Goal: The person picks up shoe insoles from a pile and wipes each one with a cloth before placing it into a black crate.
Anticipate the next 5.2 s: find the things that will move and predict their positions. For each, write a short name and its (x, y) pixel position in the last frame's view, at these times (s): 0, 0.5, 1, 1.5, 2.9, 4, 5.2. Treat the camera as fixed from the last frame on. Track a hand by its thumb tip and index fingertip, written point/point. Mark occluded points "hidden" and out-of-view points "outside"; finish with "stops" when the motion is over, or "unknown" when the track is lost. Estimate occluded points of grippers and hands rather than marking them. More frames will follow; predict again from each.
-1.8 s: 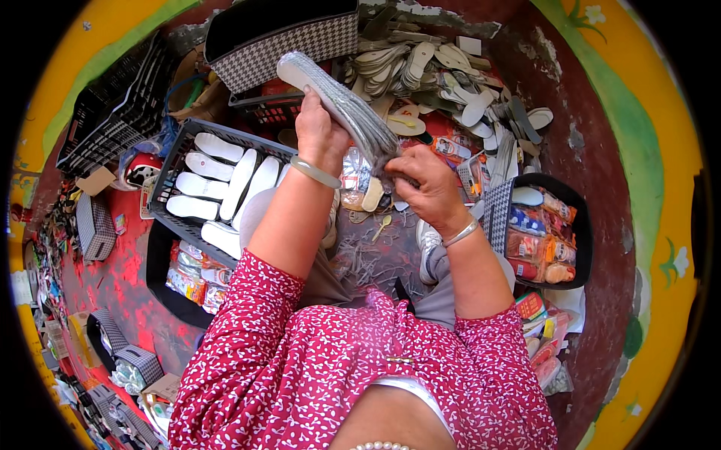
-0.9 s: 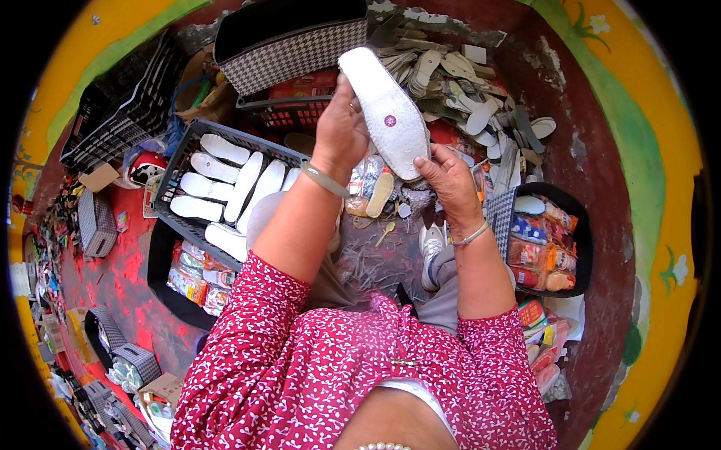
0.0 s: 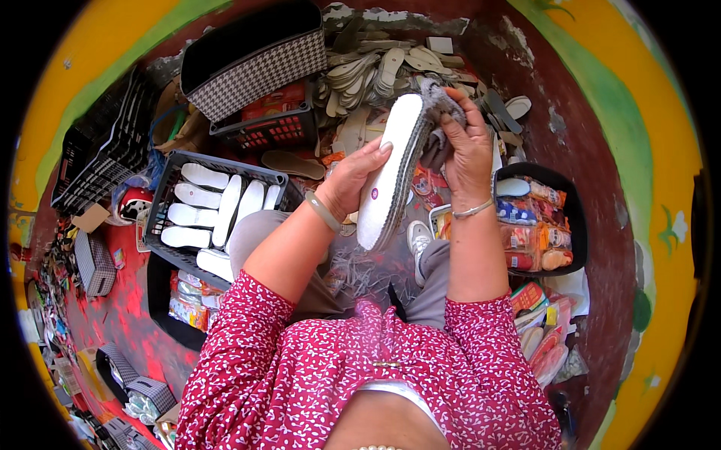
stack of white insoles: (392, 171) (381, 161) (338, 131) (338, 130) (398, 146) (384, 160) (402, 159)
grey cloth: (439, 118) (410, 125) (378, 170) (365, 163) (416, 181) (404, 204) (415, 198)
left hand: (386, 141)/(407, 139) (376, 130)/(392, 126) (317, 109)/(338, 103) (306, 112)/(329, 101) (396, 158)/(388, 113) (371, 129)/(387, 124) (378, 143)/(386, 136)
right hand: (446, 115)/(452, 91) (411, 138)/(410, 120) (390, 181)/(376, 164) (371, 190)/(361, 184) (413, 144)/(412, 129) (387, 157)/(372, 153) (401, 152)/(390, 156)

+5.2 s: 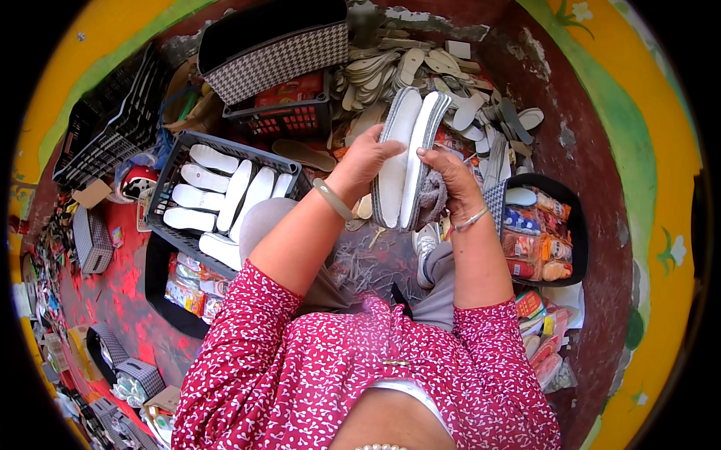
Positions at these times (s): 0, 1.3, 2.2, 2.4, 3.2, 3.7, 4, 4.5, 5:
stack of white insoles: (424, 157) (442, 170) (425, 182) (424, 180) (422, 182) (423, 181) (430, 174) (428, 182) (400, 160)
thin stack of white insoles: (393, 157) (184, 176) (235, 196) (256, 186) (259, 194) (254, 199) stops
grey cloth: (433, 197) (467, 211) (448, 210) (446, 209) (441, 214) (443, 212) (447, 216) (453, 225) (433, 229)
left hand: (401, 139)/(408, 133) (171, 184)/(172, 176) (227, 191)/(226, 184) (255, 194)/(257, 188) (281, 212)/(285, 194) (277, 228)/(273, 225) (279, 230)/(277, 226) (309, 134)/(320, 129) (398, 125)/(413, 138)
right hand: (424, 151)/(410, 154) (471, 160)/(431, 139) (439, 165)/(419, 160) (437, 164)/(417, 161) (439, 166)/(420, 164) (439, 164)/(419, 161) (448, 172)/(426, 158) (463, 179)/(415, 155) (433, 171)/(411, 180)

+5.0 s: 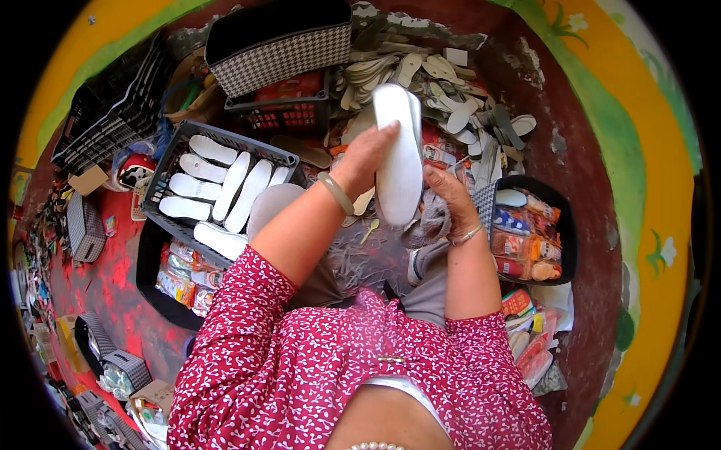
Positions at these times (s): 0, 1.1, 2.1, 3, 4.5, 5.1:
stack of white insoles: (399, 155) (377, 137) (387, 152) (394, 163) (372, 141) (361, 123)
grey cloth: (428, 222) (416, 230) (454, 173) (414, 162) (422, 175) (422, 213)
left hand: (398, 122)/(412, 135) (369, 96)/(391, 97) (391, 128)/(401, 131) (394, 137)/(407, 137) (357, 121)/(374, 122) (339, 105)/(348, 103)
right hand: (430, 167)/(408, 175) (403, 184)/(385, 171) (481, 154)/(470, 140) (414, 169)/(414, 156) (430, 173)/(431, 154) (428, 182)/(422, 187)

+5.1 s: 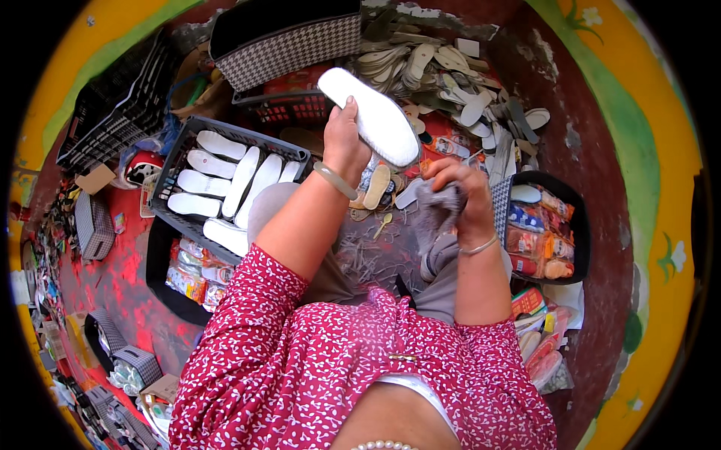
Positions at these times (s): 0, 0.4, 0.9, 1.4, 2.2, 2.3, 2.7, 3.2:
grey cloth: (437, 210) (422, 201) (420, 217) (418, 203) (414, 218) (408, 211) stops
left hand: (350, 99)/(359, 96) (371, 95)/(374, 88) (344, 82)/(375, 90) (378, 90)/(388, 98) (362, 90)/(370, 100) (360, 91)/(368, 104) (365, 91)/(372, 108) (372, 94)/(377, 105)
right hand: (444, 178)/(437, 184) (427, 155)/(413, 149) (426, 162)/(410, 149) (400, 182)/(405, 150) (397, 183)/(407, 154) (397, 178)/(410, 150) (401, 175)/(406, 153) (404, 172)/(404, 153)

